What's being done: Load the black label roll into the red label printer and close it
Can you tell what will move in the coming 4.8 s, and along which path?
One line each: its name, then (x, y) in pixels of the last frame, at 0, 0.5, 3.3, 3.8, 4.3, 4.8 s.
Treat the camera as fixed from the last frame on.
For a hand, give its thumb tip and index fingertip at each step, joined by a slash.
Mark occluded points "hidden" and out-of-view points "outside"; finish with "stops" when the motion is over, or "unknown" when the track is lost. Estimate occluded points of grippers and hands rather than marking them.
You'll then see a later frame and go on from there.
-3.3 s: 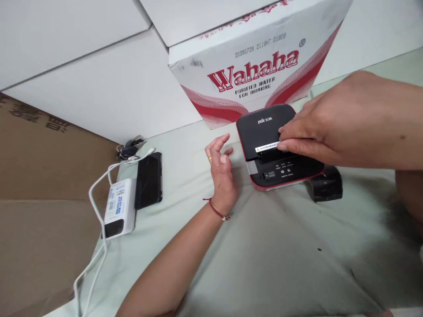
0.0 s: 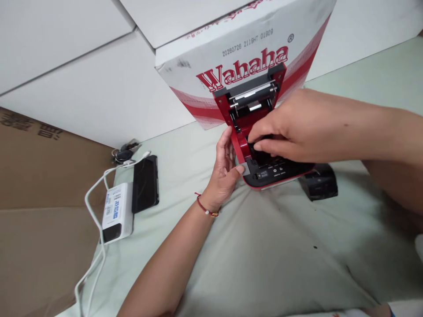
black label roll with crinkled tail: (262, 148) (261, 144) hidden hidden (336, 158) (336, 158)
black label roll with glossy tail: (320, 182) (320, 182) (320, 182) (319, 162) (292, 153) (262, 142)
left hand: (244, 172)/(231, 127) (246, 171)/(237, 129) (245, 168)/(242, 131) stops
right hand: (260, 145)/(265, 154) (261, 133)/(256, 133) unknown

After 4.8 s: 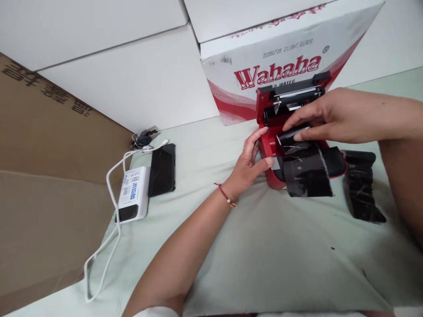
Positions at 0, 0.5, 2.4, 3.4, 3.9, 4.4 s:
black label roll with glossy tail: (295, 138) (294, 143) (288, 147) stops
left hand: (270, 164)/(266, 130) (268, 165)/(265, 130) (268, 164)/(263, 127) (272, 172)/(279, 149) (274, 164)/(259, 122) (277, 164)/(256, 120)
right hand: (294, 135)/(283, 132) (289, 140)/(282, 138) (303, 102)/(290, 74) (301, 150)/(332, 156) unknown

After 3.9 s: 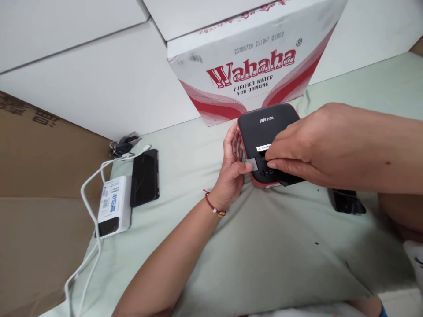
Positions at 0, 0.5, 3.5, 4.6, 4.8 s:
red label printer with black lid: (272, 147) (274, 143) (276, 140) stops
black label roll with crinkled tail: (345, 199) (345, 199) (345, 199) (276, 133) (270, 140)
left hand: (252, 165)/(238, 122) (256, 165)/(235, 119) (255, 165)/(248, 131) stops

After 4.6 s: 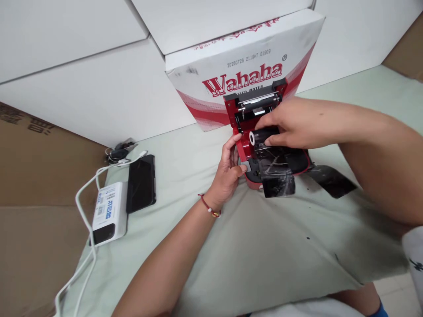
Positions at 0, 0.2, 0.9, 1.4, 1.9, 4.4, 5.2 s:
black label roll with crinkled tail: (266, 137) (262, 144) (269, 161) stops
black label roll with glossy tail: (327, 178) (327, 178) (327, 178) (327, 178) (327, 178) (275, 131) (265, 150)
left hand: (247, 168)/(241, 135) (248, 168)/(242, 135) (244, 166)/(229, 129) (232, 158)/(245, 147) (247, 167)/(232, 132) (241, 164)/(237, 136) (242, 164)/(238, 136)
right hand: (267, 139)/(255, 137) (265, 142)/(259, 143) (272, 109)/(261, 102) (280, 143)/(295, 150) (281, 159)/(284, 164) (280, 137)/(269, 133) (265, 149)/(260, 149)

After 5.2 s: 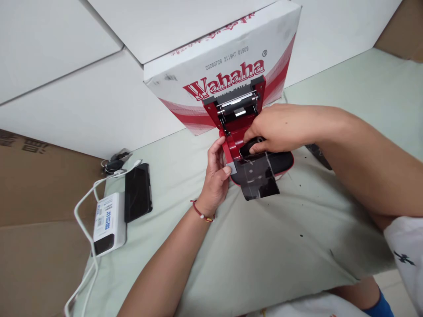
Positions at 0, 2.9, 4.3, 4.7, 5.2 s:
black label roll with crinkled tail: (317, 155) (317, 155) (317, 155) (317, 155) (303, 132)
black label roll with glossy tail: (254, 150) (266, 168) hidden (296, 154) (307, 182)
right hand: (253, 149)/(250, 149) (269, 145)/(281, 152) unknown

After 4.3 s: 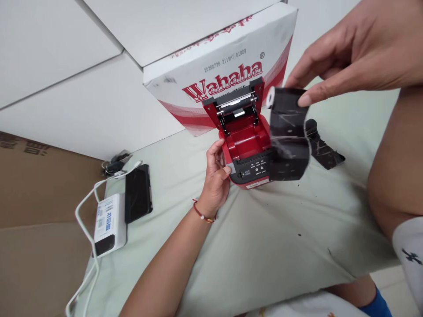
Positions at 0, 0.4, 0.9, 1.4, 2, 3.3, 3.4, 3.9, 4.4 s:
black label roll with crinkled tail: (316, 137) (316, 137) (302, 132) (281, 138) (251, 147) (251, 160) stops
black label roll with glossy tail: hidden (294, 154) (305, 181) stops
left hand: (230, 167)/(223, 141) (229, 167)/(222, 142) (230, 167)/(223, 141) (230, 167)/(222, 142) (231, 166)/(224, 141) (217, 162)/(218, 135) (213, 159)/(226, 143) (228, 167)/(224, 143) (233, 168)/(213, 134)

